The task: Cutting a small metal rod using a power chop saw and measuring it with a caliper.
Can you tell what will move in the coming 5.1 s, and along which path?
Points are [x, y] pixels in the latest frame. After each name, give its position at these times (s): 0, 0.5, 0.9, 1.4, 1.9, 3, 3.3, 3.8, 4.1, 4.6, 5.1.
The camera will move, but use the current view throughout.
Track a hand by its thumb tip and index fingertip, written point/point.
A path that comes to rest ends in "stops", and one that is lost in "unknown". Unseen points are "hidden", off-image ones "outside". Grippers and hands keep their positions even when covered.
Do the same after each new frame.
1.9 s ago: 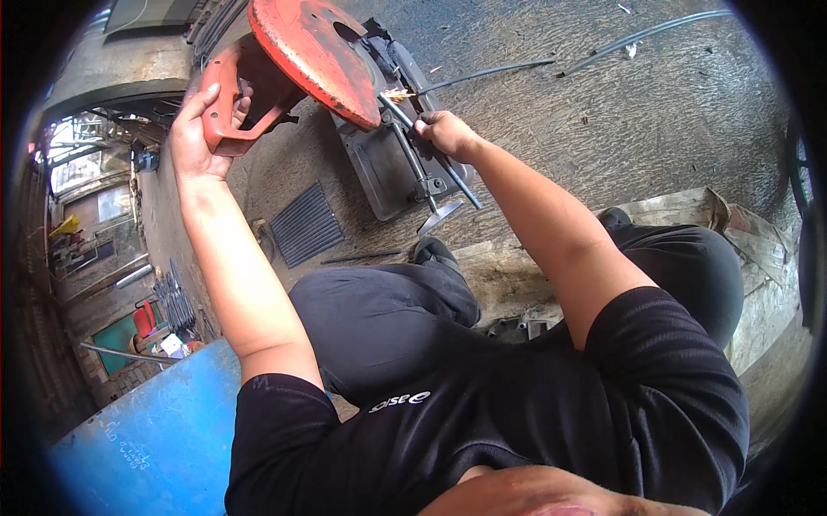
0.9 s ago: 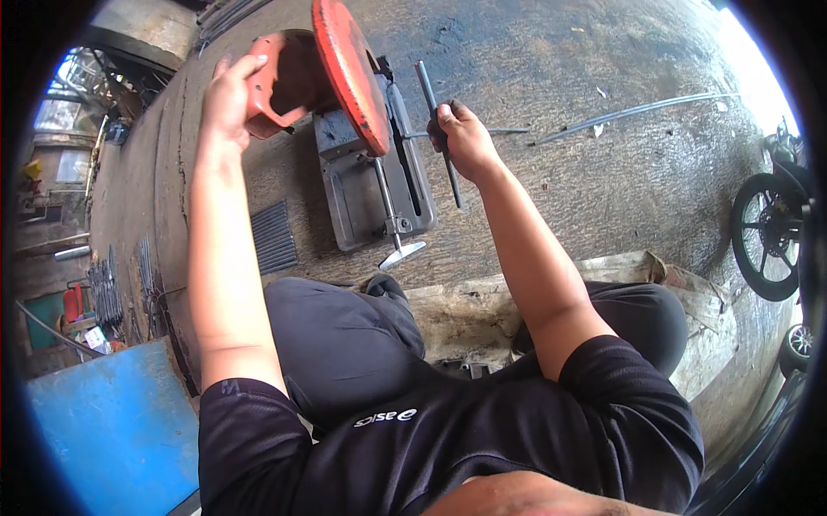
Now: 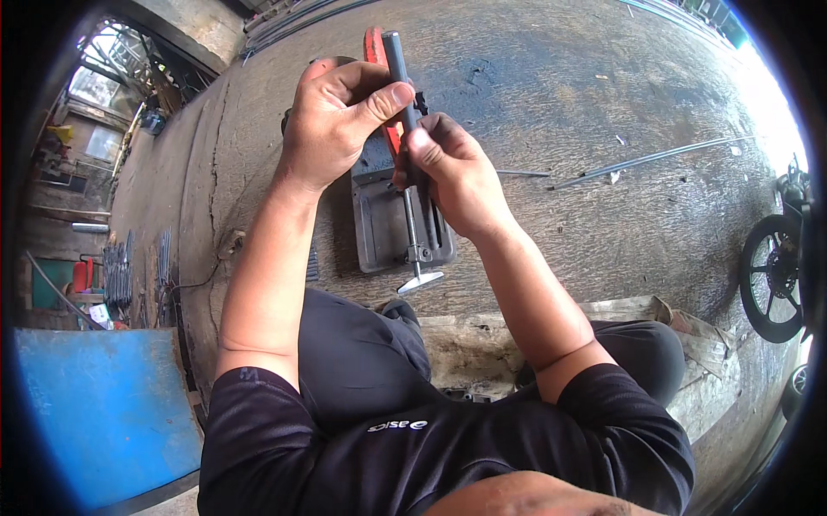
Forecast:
short metal rod: [413, 137] [411, 136] [491, 78] [502, 148] [490, 146] [481, 152] stops
orange chop saw: [379, 135] [379, 135] [379, 135] [398, 140] [400, 132] hidden hidden [400, 133] stops
left hand: [406, 91]/[405, 95] [415, 88]/[395, 92] [348, 62]/[328, 66] [318, 82]/[316, 86] [312, 87]/[314, 79] unknown
right hand: [420, 125]/[408, 139] [416, 131]/[405, 146] [481, 67]/[482, 83] [471, 141]/[480, 142] [456, 145]/[467, 149] [450, 150]/[459, 155] stops

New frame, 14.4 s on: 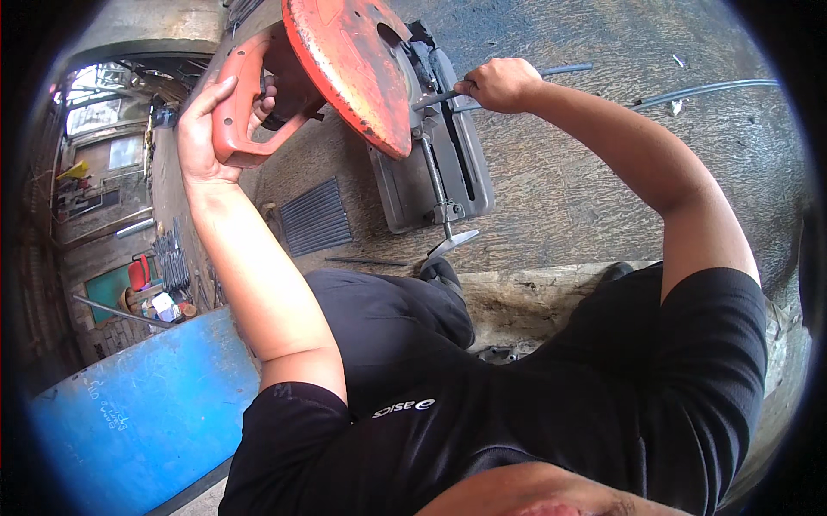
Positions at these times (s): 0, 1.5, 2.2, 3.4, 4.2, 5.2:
short metal rod: [501, 79] [435, 216] [383, 330] [400, 325] [541, 44] [504, 76]
orange chop saw: [355, 101] [277, 156] [277, 156] [277, 156] [361, 98] [362, 99]
left hand: [230, 79]/[253, 64] [274, 273]/[330, 218] [347, 348]/[349, 315] [354, 317]/[383, 313] [245, 83]/[243, 81] [234, 92]/[258, 78]
right hand: [459, 88]/[474, 88] [387, 144]/[415, 210] [392, 338]/[412, 312] [405, 315]/[393, 300] [487, 51]/[507, 52] [459, 83]/[479, 83]

